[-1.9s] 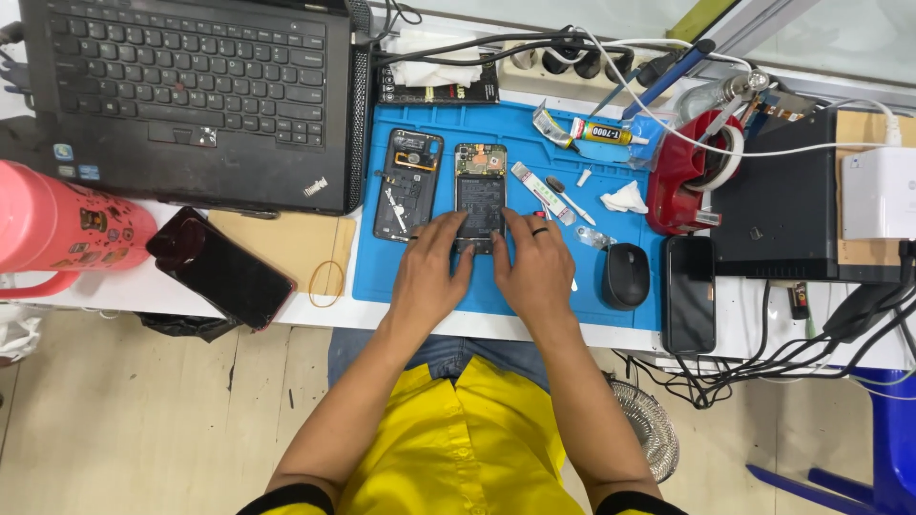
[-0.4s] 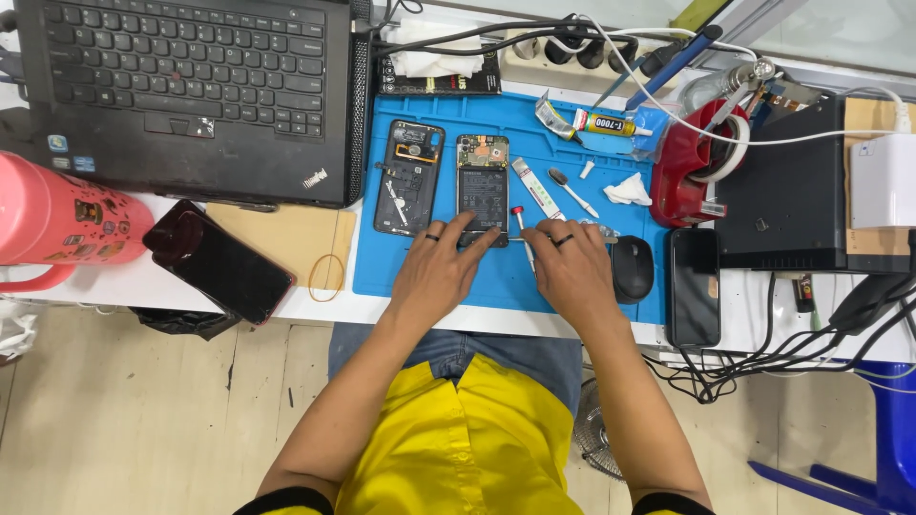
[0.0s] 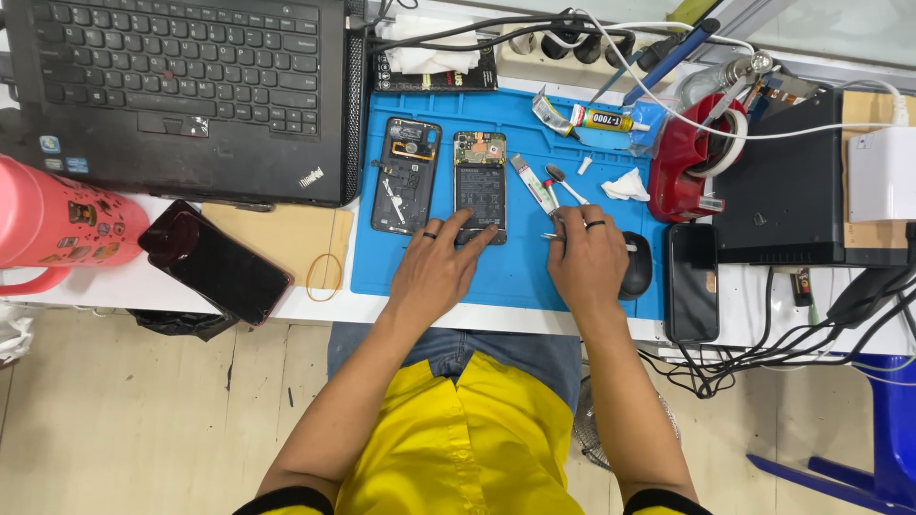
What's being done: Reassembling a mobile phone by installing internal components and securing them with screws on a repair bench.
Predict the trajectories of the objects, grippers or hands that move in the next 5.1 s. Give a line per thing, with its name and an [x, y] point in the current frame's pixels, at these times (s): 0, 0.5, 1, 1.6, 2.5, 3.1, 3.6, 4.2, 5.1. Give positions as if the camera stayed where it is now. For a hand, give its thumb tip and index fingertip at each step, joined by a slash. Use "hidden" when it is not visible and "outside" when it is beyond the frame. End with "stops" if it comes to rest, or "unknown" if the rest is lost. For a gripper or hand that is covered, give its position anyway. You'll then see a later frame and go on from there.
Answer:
opened phone with exposed battery: [479, 187] [480, 188] [480, 188] [480, 188] [482, 188] [480, 188] [474, 210] [481, 197] [482, 196]
metal tweezers: [552, 236] [516, 236] [507, 232] [513, 228] [509, 232] hidden hidden [525, 247] [518, 248]
small screwdriver with red cap: [555, 200] [553, 199] [549, 187] [562, 203] [577, 223] stops
small black phone speaker cover: [492, 237] [492, 237] [492, 237] [492, 237] [492, 237] [492, 237] [482, 261] [484, 246] [484, 246]
left hand: [472, 254]/[493, 232] [477, 251]/[489, 228] [481, 247]/[490, 225] [480, 245]/[491, 224] [482, 246]/[493, 225] [479, 249]/[492, 227] [468, 268]/[477, 247] [479, 254]/[478, 225] [486, 255]/[487, 223]
right hand: [564, 225]/[560, 215] [535, 236]/[520, 234] [522, 219]/[519, 227] [521, 221]/[515, 227] [526, 227]/[521, 233] [512, 227]/[518, 205] [498, 254]/[503, 220] [535, 255]/[522, 243] [528, 251]/[523, 248]

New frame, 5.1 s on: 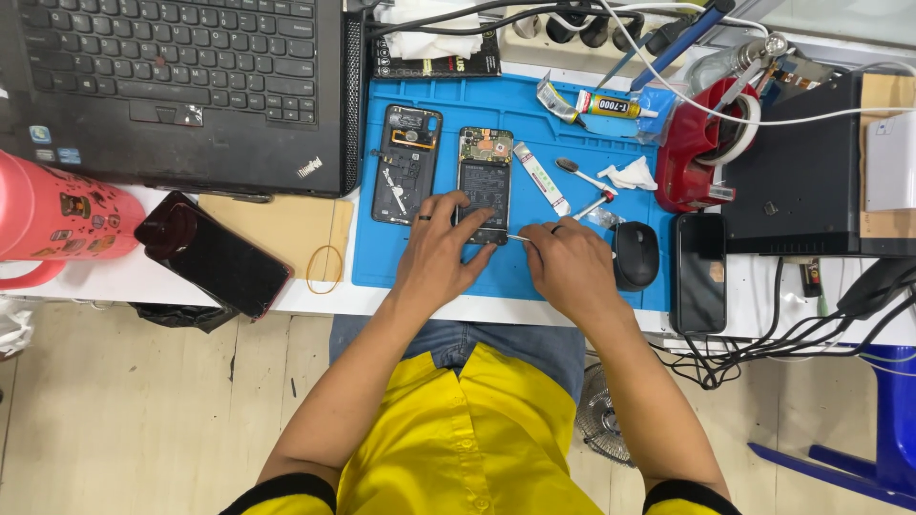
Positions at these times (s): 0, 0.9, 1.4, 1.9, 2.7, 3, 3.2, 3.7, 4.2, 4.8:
metal tweezers: [521, 239] [517, 238] [512, 240] [550, 226] [527, 251] [526, 247] stops
left hand: [489, 246]/[490, 214] [482, 245]/[490, 216] [481, 247]/[487, 211] [449, 243]/[473, 206] [484, 245]/[495, 217] stops
right hand: [531, 242]/[526, 239] [526, 239]/[520, 234] [520, 244]/[511, 237] [563, 233]/[557, 223] [531, 254]/[526, 246] stops

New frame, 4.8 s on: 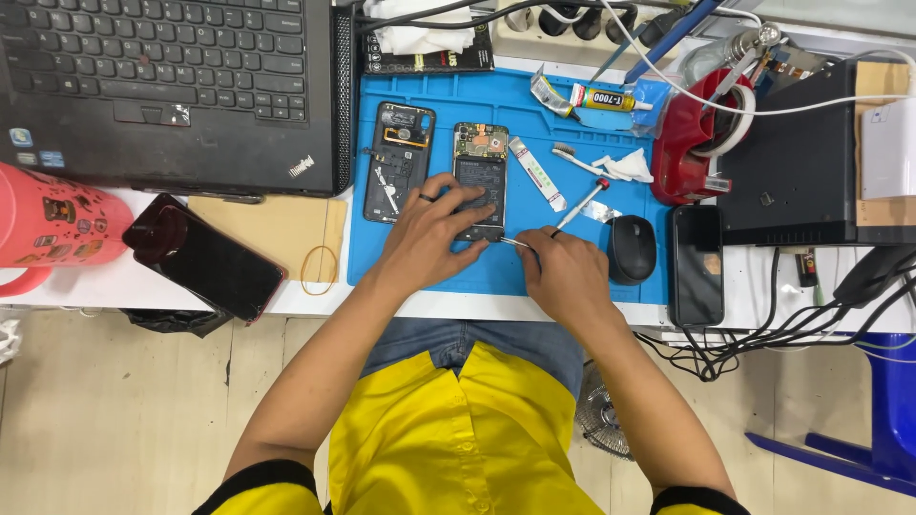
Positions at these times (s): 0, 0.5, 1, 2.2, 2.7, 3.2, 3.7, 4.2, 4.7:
metal tweezers: [517, 243] [514, 240] [507, 247] [517, 244] [502, 238] [504, 232] [521, 225] [539, 218] [529, 231]
small black phone speaker cover: [484, 233] [484, 233] [484, 233] [484, 233] [484, 233] [481, 232] [482, 234] [478, 227] [494, 212]
left hand: [482, 243]/[491, 215] [480, 243]/[490, 216] [480, 244]/[490, 217] [478, 251]/[491, 217] [476, 250]/[491, 216] [466, 251]/[489, 215] [463, 252]/[490, 214] [464, 248]/[494, 199] [468, 208]/[472, 201]
right hand: [525, 247]/[519, 241] [526, 245]/[523, 246] [512, 250]/[516, 255] [521, 244]/[518, 252] [505, 243]/[509, 249] [499, 241]/[500, 228] [500, 242]/[503, 229] [554, 223]/[557, 226] [521, 229]/[517, 236]

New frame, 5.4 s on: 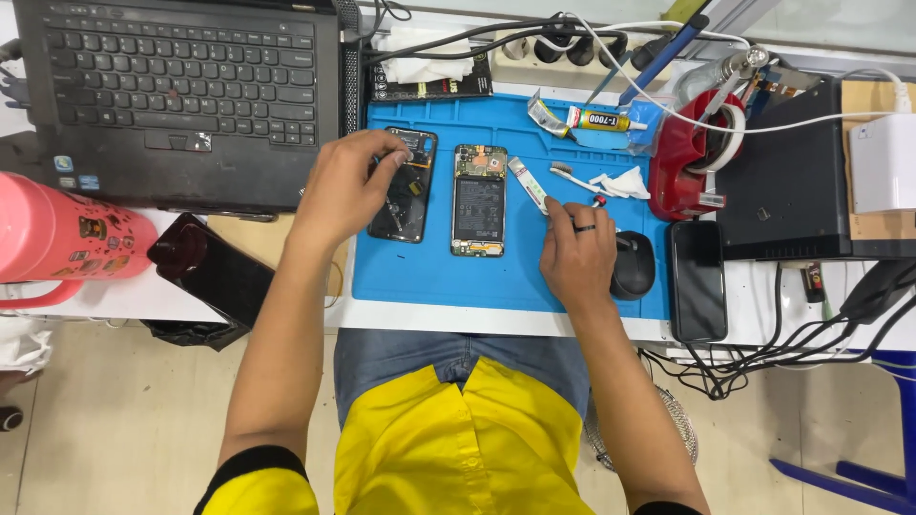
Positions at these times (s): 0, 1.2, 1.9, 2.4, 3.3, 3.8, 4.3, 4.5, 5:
metal tweezers: hidden [540, 217] [544, 220] [569, 222] [569, 222] [569, 222] [569, 222] [536, 220] [482, 250]
left hand: [397, 150]/[409, 149] [458, 252]/[463, 226] [461, 271]/[462, 268] [483, 364]/[481, 398] [582, 401]/[569, 423] [595, 434]/[569, 446] [455, 251]/[464, 238] [458, 240]/[469, 222] [463, 256]/[466, 235]
right hand: [561, 222]/[547, 201] [559, 223]/[536, 197] [575, 230]/[546, 212] [336, 482]/[300, 502] [307, 469]/[277, 493] [293, 458]/[263, 485] [556, 231]/[545, 223] [554, 226]/[543, 211] [497, 262]/[487, 247]

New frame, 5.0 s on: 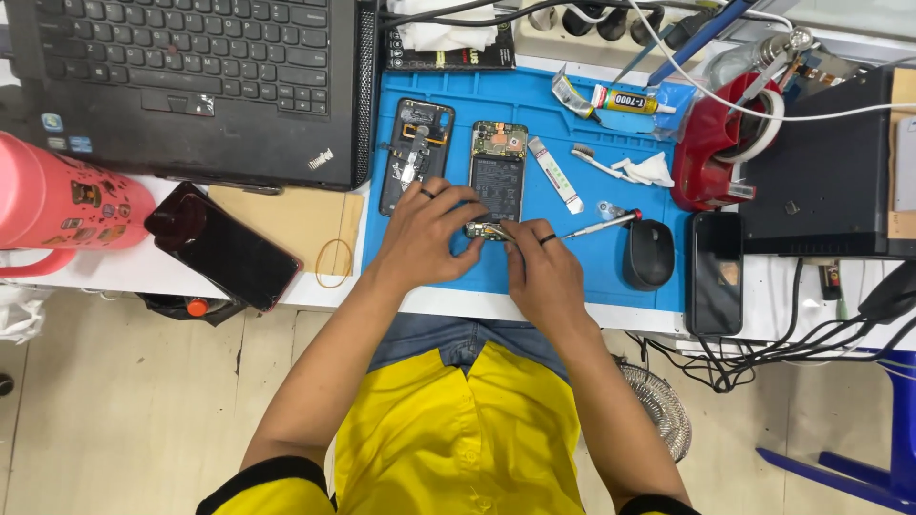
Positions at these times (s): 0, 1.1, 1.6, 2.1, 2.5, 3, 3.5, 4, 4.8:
metal tweezers: [498, 230] [500, 233] [504, 232] [503, 232] [500, 232] [501, 233] [500, 233] [507, 231] [551, 214]
left hand: [479, 236]/[483, 214] [480, 237]/[483, 214] [479, 237]/[483, 216] [471, 237]/[482, 214] [471, 237]/[482, 214] [471, 237]/[482, 216] [472, 237]/[482, 216] [474, 226]/[484, 214] [478, 217]/[484, 213]
right hand: [513, 244]/[503, 228] [514, 241]/[503, 232] [519, 237]/[508, 228] [516, 239]/[506, 230] [515, 240]/[505, 230] [513, 236]/[501, 231] [510, 235]/[500, 230] [515, 231]/[505, 225] [561, 222]/[553, 210]

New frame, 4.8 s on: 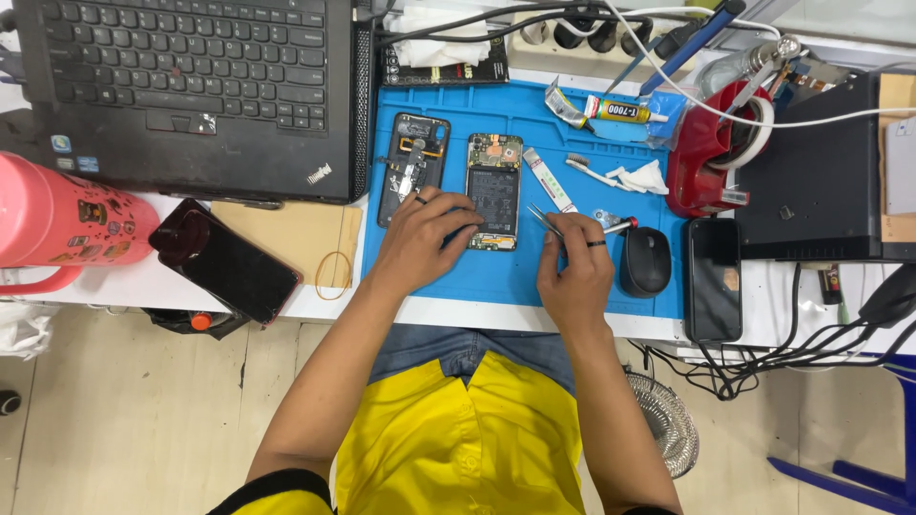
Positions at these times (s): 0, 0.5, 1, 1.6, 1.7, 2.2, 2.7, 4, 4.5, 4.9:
white toothbrush: [595, 173] [595, 173] [633, 137] [790, 44] [791, 45] [785, 42] [823, 11] hidden [794, 44] [796, 23]
right hand: [556, 230]/[548, 218] [555, 213]/[553, 206] [658, 161]/[650, 135] [824, 76]/[807, 55] [825, 65]/[812, 50] [808, 73]/[795, 64] [869, 46]/[845, 11] [858, 59]/[834, 38] [836, 57]/[818, 50] [846, 48]/[814, 36]

